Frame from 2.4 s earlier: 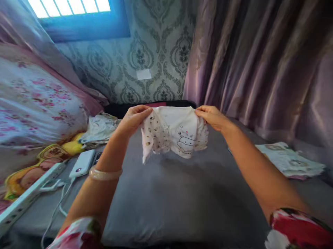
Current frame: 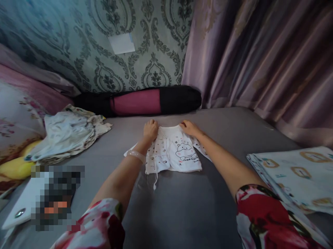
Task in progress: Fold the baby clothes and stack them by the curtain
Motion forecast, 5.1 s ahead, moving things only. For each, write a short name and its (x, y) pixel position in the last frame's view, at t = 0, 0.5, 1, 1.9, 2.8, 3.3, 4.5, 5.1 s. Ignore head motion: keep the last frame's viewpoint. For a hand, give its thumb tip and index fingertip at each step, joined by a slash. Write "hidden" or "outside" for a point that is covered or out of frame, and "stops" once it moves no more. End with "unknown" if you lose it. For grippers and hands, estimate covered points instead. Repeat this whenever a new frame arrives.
left hand: (158, 127)/(157, 125) (172, 153)/(169, 148) (167, 165)/(166, 159) (165, 160)/(166, 157) (147, 149)/(149, 148) (136, 149)/(138, 148) (129, 154)/(125, 156) (123, 143)/(125, 142)
right hand: (180, 124)/(181, 125) (205, 142)/(206, 146) (221, 140)/(217, 137) (200, 135)/(194, 134) (191, 137)/(190, 131) (192, 137)/(194, 131) (184, 132)/(185, 128) (125, 146)/(125, 145)

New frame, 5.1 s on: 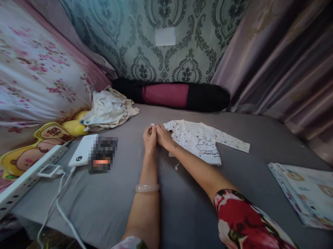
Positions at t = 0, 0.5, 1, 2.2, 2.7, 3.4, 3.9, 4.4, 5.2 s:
left hand: (154, 126)/(154, 127) (147, 125)/(152, 127) unknown
right hand: (155, 129)/(153, 129) (154, 121)/(154, 117) (152, 123)/(151, 124) (162, 121)/(161, 122) (159, 122)/(157, 121) (178, 122)/(177, 117) (223, 154)/(218, 151) (218, 161)/(215, 155) (216, 160)/(217, 152)

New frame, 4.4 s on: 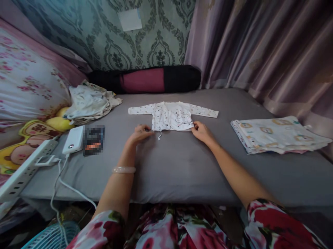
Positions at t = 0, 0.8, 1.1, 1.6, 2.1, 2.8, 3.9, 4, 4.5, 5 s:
left hand: (152, 129)/(148, 128) (149, 128)/(149, 123) (149, 129)/(149, 123) (148, 130)/(150, 130) (144, 132)/(147, 131) (166, 124)/(166, 124) (173, 122)/(174, 124) (173, 123)/(175, 125) (156, 121)/(156, 121) (152, 125)/(150, 123)
right hand: (193, 127)/(192, 124) (191, 126)/(192, 121) (193, 128)/(193, 122) (194, 129)/(191, 128) (197, 131)/(194, 131) (172, 125)/(172, 125) (172, 113)/(170, 114) (171, 114)/(169, 114) (167, 121)/(167, 123) (170, 123)/(169, 125)

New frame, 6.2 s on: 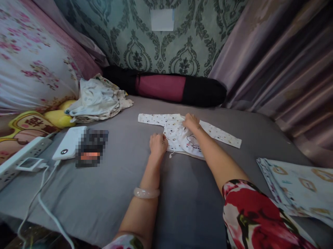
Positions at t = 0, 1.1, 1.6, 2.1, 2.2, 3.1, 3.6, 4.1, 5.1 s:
left hand: (163, 139)/(165, 139) (164, 139)/(165, 139) (173, 135)/(171, 136) (181, 142)/(179, 143) (180, 141)/(178, 143) (177, 146)/(181, 138) (178, 146)/(179, 141) (176, 142)/(178, 141) (165, 143)/(162, 144)
right hand: (185, 123)/(185, 120) (168, 119)/(173, 115) (187, 112)/(184, 113) (189, 126)/(186, 121) (189, 125)/(186, 120) (185, 126)/(186, 120) (189, 124)/(194, 121) (188, 126)/(193, 121) (206, 149)/(202, 150)

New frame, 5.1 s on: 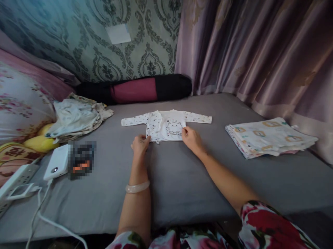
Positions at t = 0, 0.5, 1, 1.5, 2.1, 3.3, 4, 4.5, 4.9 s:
left hand: (149, 137)/(147, 139) (146, 139)/(145, 135) (146, 139)/(145, 135) (145, 140)/(145, 135) (156, 135)/(160, 128) (160, 132)/(160, 128) (164, 136)/(164, 131) stops
right hand: (183, 130)/(182, 133) (186, 133)/(188, 136) (187, 133)/(189, 135) (188, 133)/(190, 131) (161, 136)/(161, 131) (165, 133)/(165, 137) (158, 122)/(159, 117) (173, 115)/(173, 112) (191, 119)/(193, 116)

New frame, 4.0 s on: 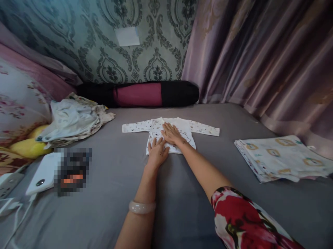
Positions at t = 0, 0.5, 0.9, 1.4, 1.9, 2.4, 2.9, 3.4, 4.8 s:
left hand: (168, 148)/(167, 141) (167, 148)/(167, 142) (169, 147)/(168, 142) (169, 147)/(168, 143) (169, 147)/(168, 143) (169, 147)/(169, 145) (178, 135)/(177, 134) (189, 130)/(189, 124) (185, 120)/(184, 118)
right hand: (162, 132)/(163, 125) (179, 125)/(179, 121) (197, 130)/(198, 126) (199, 128)/(201, 126) (204, 129)/(204, 127) (216, 132)/(220, 131) (215, 132)/(217, 131) (215, 120)/(215, 120) (201, 118)/(201, 118)

